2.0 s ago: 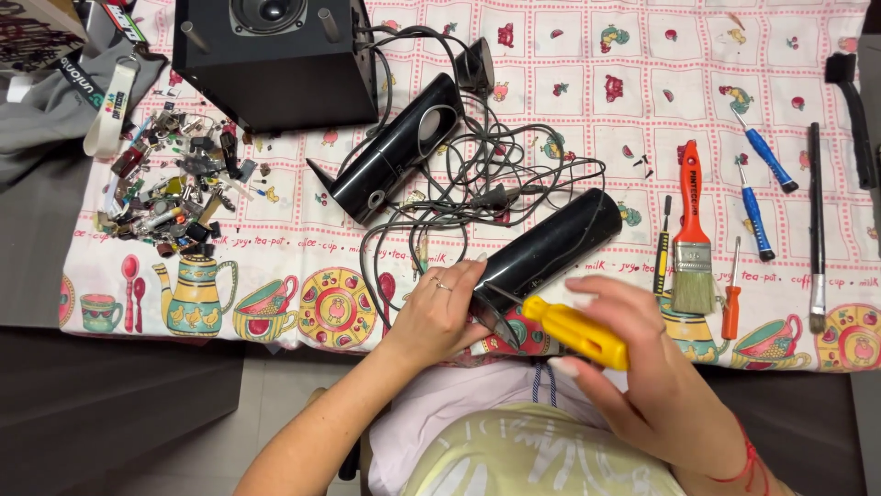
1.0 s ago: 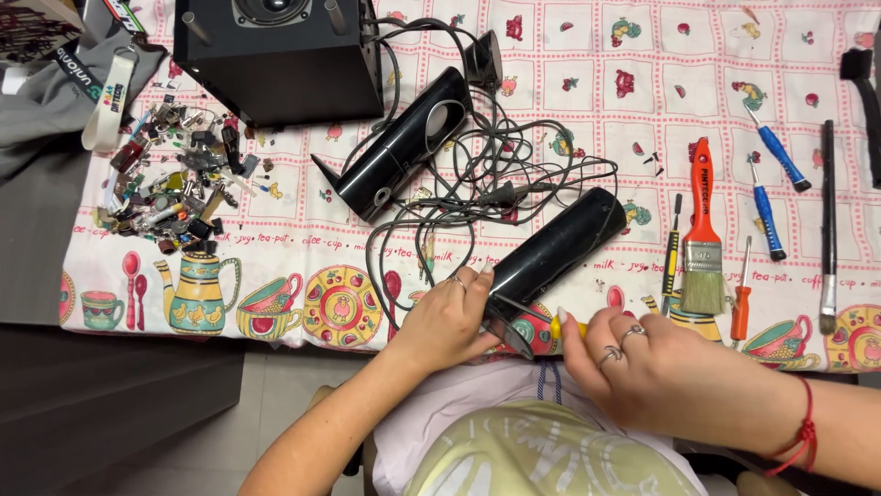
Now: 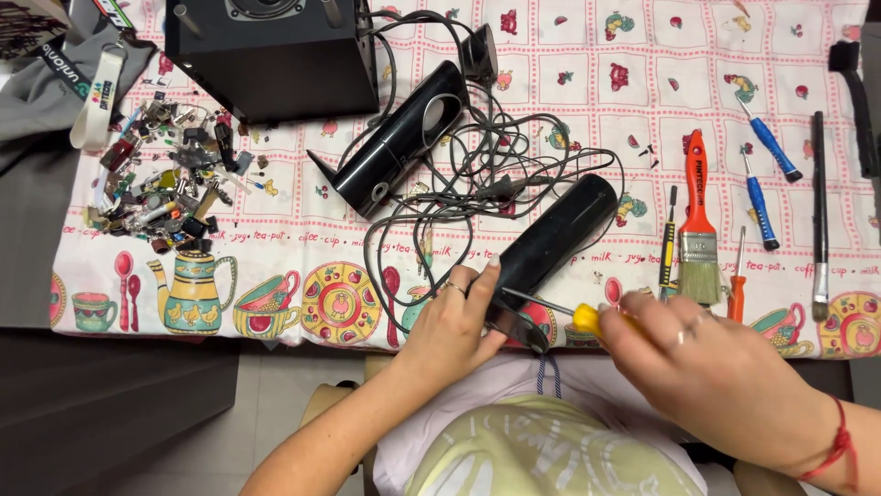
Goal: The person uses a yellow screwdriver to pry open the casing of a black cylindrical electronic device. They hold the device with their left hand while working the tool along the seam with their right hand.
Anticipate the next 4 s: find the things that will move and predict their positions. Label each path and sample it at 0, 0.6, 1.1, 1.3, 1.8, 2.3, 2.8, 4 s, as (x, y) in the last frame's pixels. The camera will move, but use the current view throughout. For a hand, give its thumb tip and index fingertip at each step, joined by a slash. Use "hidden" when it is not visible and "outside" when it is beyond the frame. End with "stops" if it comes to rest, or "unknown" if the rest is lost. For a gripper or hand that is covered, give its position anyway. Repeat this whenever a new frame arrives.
yellow-handled screwdriver: (589, 320) (582, 327) (587, 335) (582, 334) (593, 344) (590, 336) (602, 348) (599, 359)
left hand: (503, 324)/(493, 267) (503, 330)/(491, 269) (499, 328)/(491, 270) (491, 335)/(490, 271) (502, 343)/(498, 280) (505, 335)/(493, 274) (505, 347)/(506, 283) (497, 343)/(507, 288)
right hand: (631, 329)/(617, 319) (588, 334)/(597, 350) (590, 373)/(593, 317) (628, 347)/(593, 328) (599, 338)/(574, 372) (630, 380)/(603, 343) (608, 341)/(616, 376) (603, 356)/(590, 378)

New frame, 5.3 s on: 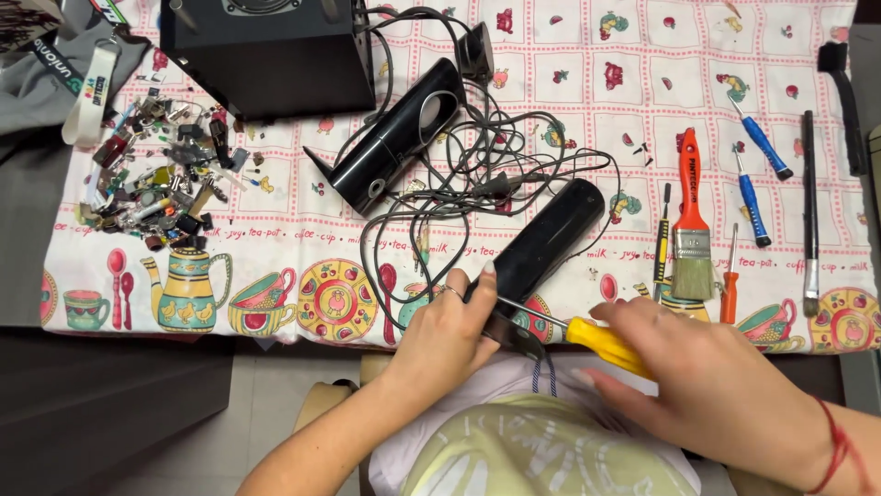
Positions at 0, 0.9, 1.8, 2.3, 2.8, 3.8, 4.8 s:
right hand: (593, 382)/(604, 326) (589, 362)/(576, 360) (590, 354)/(583, 329) (598, 355)/(584, 329) (591, 368)/(586, 327) (566, 371)/(561, 345) (581, 388)/(571, 343)

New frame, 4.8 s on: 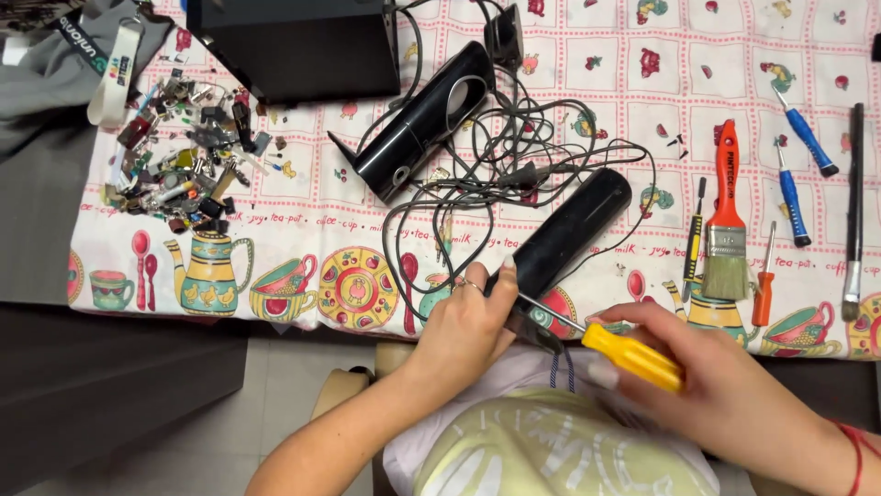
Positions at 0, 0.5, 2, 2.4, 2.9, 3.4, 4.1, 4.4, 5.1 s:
yellow-handled screwdriver: (599, 338) (599, 335) (594, 340) (650, 349) (681, 339) (647, 352) (774, 257) (820, 172) (820, 113)
black cylindrical speaker: (566, 234) (568, 236) (561, 224) (552, 220) (558, 242) stops
left hand: (505, 331)/(508, 266) (510, 333)/(509, 270) (490, 298)/(506, 256) (495, 289)/(489, 234) (488, 290)/(488, 228) (492, 293)/(491, 226) (487, 294)/(494, 225) (482, 293)/(493, 225) (492, 292)/(495, 224)
right hand: (609, 383)/(599, 336) (618, 364)/(605, 336) (610, 332)/(564, 361) (681, 360)/(633, 364) (715, 367)/(686, 334) (672, 374)/(641, 351) (775, 281)/(794, 272) (852, 189)/(871, 185) outside

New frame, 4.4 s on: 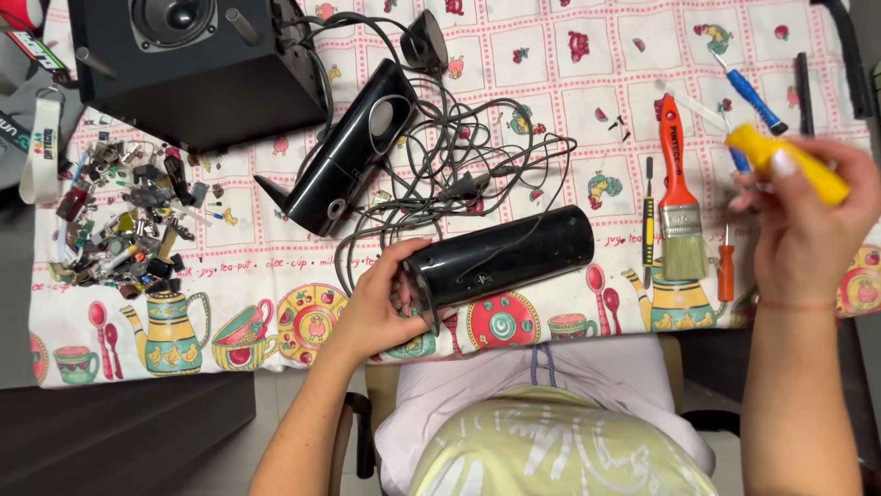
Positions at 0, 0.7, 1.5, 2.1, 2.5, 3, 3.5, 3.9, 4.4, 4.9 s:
yellow-handled screwdriver: (749, 142) (744, 78) (730, 76) (728, 77) (732, 77) (734, 75) (732, 73) (724, 67) (737, 67) (701, 92)
small black screw: (613, 124) (613, 124) (613, 123) (614, 125) (616, 118) (627, 115) (621, 111) (617, 95) (625, 88) (602, 128)
right hand: (781, 156)/(801, 148) (821, 27)/(824, 28) (797, 30)/(815, 25) (799, 30)/(809, 26) (807, 28)/(809, 35) (803, 31)/(827, 20) (808, 29)/(806, 35) (781, 39)/(806, 31) (805, 44)/(836, 23) (753, 43)/(767, 58)

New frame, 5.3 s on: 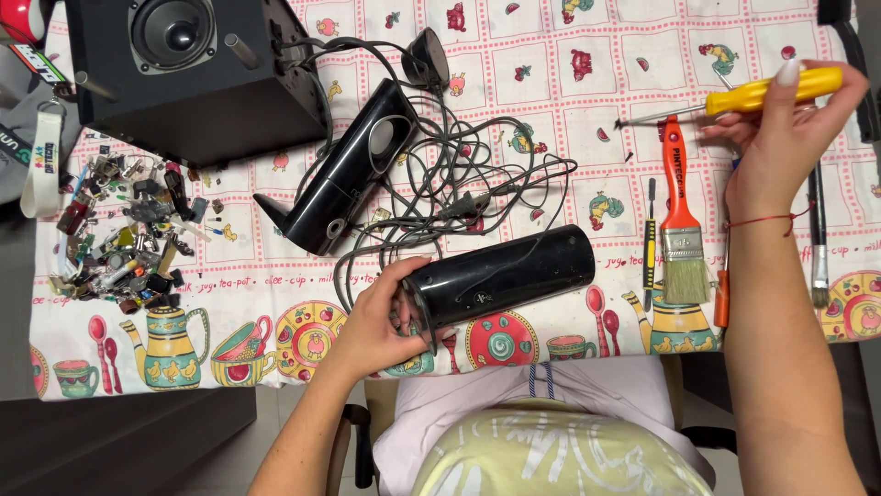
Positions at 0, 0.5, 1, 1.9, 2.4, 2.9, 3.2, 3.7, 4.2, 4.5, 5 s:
yellow-handled screwdriver: (727, 102) (736, 91) (718, 104) (727, 94) (734, 97) (741, 102) (729, 131) (670, 166) (668, 170) (683, 188) (698, 190)
small black screw: (618, 124) (625, 100) (611, 127) (620, 110) (622, 115) (624, 122) (633, 190) (583, 238) (574, 234) stops
right hand: (794, 66)/(803, 76) (801, 71)/(831, 59) (779, 74)/(800, 62) (792, 69)/(808, 69) (812, 63)/(817, 69) (829, 62)/(819, 78) (783, 73)/(785, 89) (707, 96)/(723, 112) (715, 110)/(737, 109) (742, 139)/(766, 128) (769, 134)/(788, 124)

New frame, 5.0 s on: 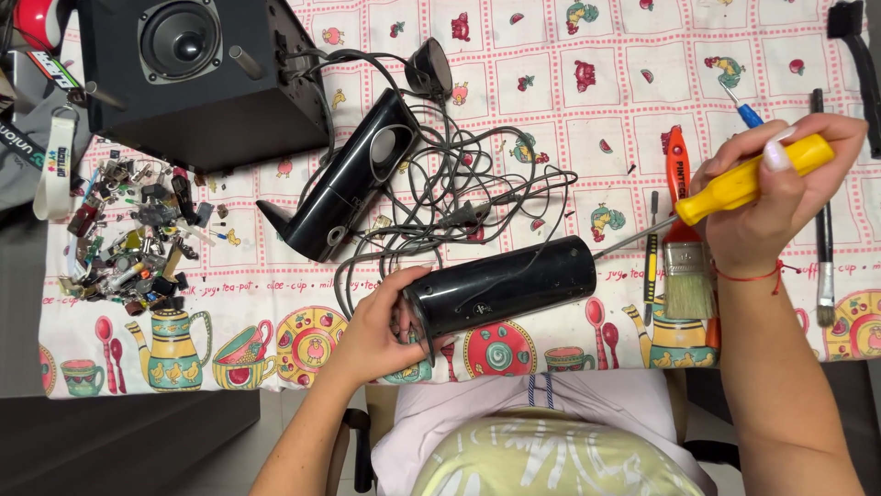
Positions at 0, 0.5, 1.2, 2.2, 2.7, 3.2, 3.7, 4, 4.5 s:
yellow-handled screwdriver: (699, 205) (684, 201) (678, 205) (666, 247) (664, 292) (666, 294) (660, 302) (669, 285) (652, 260)
black cylindrical speaker: (501, 285) (501, 286) (501, 286) (502, 287) (511, 296) (512, 298) (512, 300) (508, 298) (506, 292)
left hand: (430, 341)/(429, 272) (437, 341)/(427, 272) (439, 342)/(427, 273) (428, 345)/(428, 275) (460, 351)/(436, 293) (445, 356)/(438, 301) (446, 356)/(438, 301) (450, 353)/(437, 299) (444, 253)/(457, 259)
right hand: (772, 151)/(792, 140) (765, 153)/(778, 143) (756, 159)/(771, 145) (712, 252)/(759, 230) (738, 343)/(694, 324) (701, 345)/(713, 279) (709, 355)/(680, 321) (688, 334)/(738, 273) (685, 307)/(673, 259)

